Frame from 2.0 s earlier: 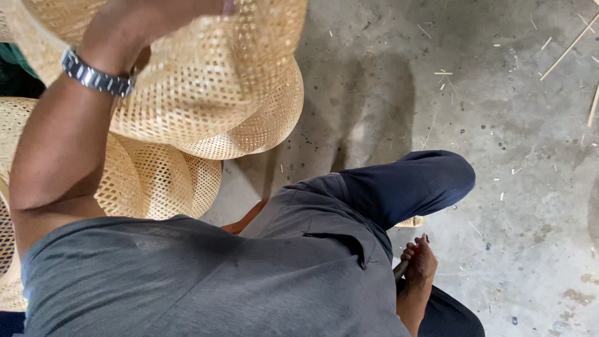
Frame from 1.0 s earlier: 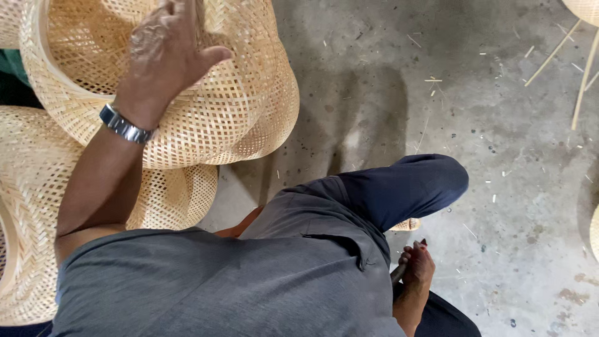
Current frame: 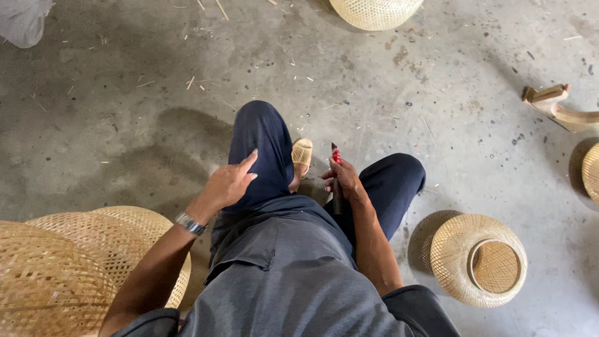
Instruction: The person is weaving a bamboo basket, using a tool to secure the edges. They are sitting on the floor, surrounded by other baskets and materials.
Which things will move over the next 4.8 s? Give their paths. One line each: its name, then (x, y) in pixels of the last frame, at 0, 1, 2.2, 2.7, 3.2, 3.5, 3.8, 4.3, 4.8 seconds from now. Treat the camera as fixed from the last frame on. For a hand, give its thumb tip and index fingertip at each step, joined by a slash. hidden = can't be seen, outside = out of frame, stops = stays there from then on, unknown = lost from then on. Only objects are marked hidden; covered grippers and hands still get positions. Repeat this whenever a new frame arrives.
large woven bamboo basket: (376, 11) (376, 11) outside (329, 49) (346, 37) (347, 59) (335, 70) (332, 73) outside
knife with red tape: (336, 176) (345, 137) (354, 8) (319, 116) (391, 100) (405, 79) (400, 79) (405, 78) (434, 82)
left hand: (255, 177)/(258, 158) (313, 94)/(309, 84) (304, 113)/(304, 99) (308, 104)/(308, 85) (323, 91)/(324, 73) (335, 113)/(333, 108) (327, 67)/(326, 85) (324, 66)/(329, 72) outside
right hand: (332, 159)/(329, 163) (331, 133)/(333, 138) (354, 15)/outside (319, 116)/(323, 122) (392, 81)/(380, 96) (416, 66)/(401, 69) (413, 61)/(404, 66) (416, 53)/(400, 65) (432, 55)/(434, 56)

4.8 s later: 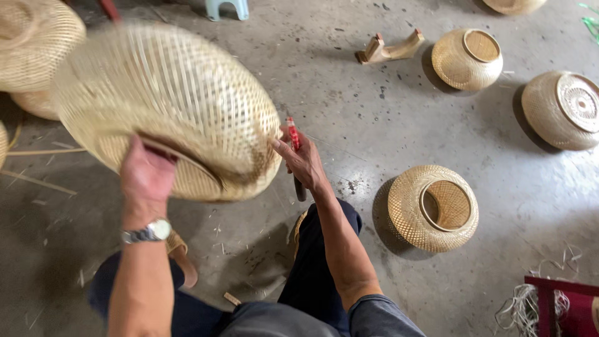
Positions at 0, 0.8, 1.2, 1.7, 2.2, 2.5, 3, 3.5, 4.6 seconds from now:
large woven bamboo basket: (168, 112) outside outside outside outside outside outside (40, 291) (57, 250)
knife with red tape: (296, 154) (215, 241) (184, 278) (166, 285) (171, 266) (163, 272) (175, 260) (196, 244) (194, 244)
left hand: (134, 135)/(151, 125) outside outside/(17, 232) (68, 262)/(117, 232) (96, 230)/(91, 206) outside (89, 144)/(88, 126) (113, 111)/(137, 108) (137, 118)/(131, 114)
right hand: (274, 142)/(281, 128) (191, 243)/(198, 202) (156, 272)/(156, 241) (153, 266)/(132, 254) (168, 247)/(149, 241) (161, 253)/(140, 247) (169, 244)/(149, 236) (179, 226)/(162, 224) (179, 229)/(164, 225)

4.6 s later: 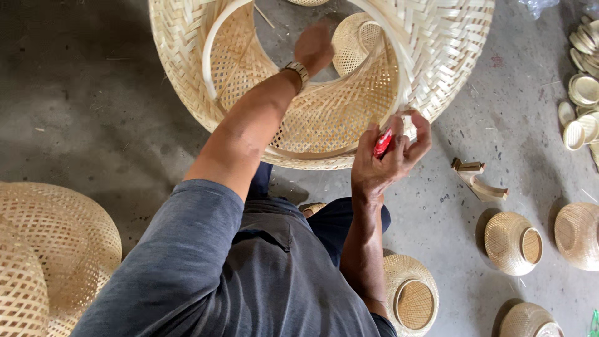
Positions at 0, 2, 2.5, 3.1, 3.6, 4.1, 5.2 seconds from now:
large woven bamboo basket: (318, 67) hidden (225, 58) (239, 70) (240, 72) (266, 80) (226, 74)
knife with red tape: (383, 144) (349, 181) (346, 152) (352, 150) (354, 143) (360, 160) (356, 156)
right hand: (376, 127)/(393, 116) (357, 166)/(344, 157) (339, 140)/(349, 118) (347, 140)/(353, 117) (345, 131)/(357, 108) (372, 148)/(361, 130) (358, 160)/(352, 141)

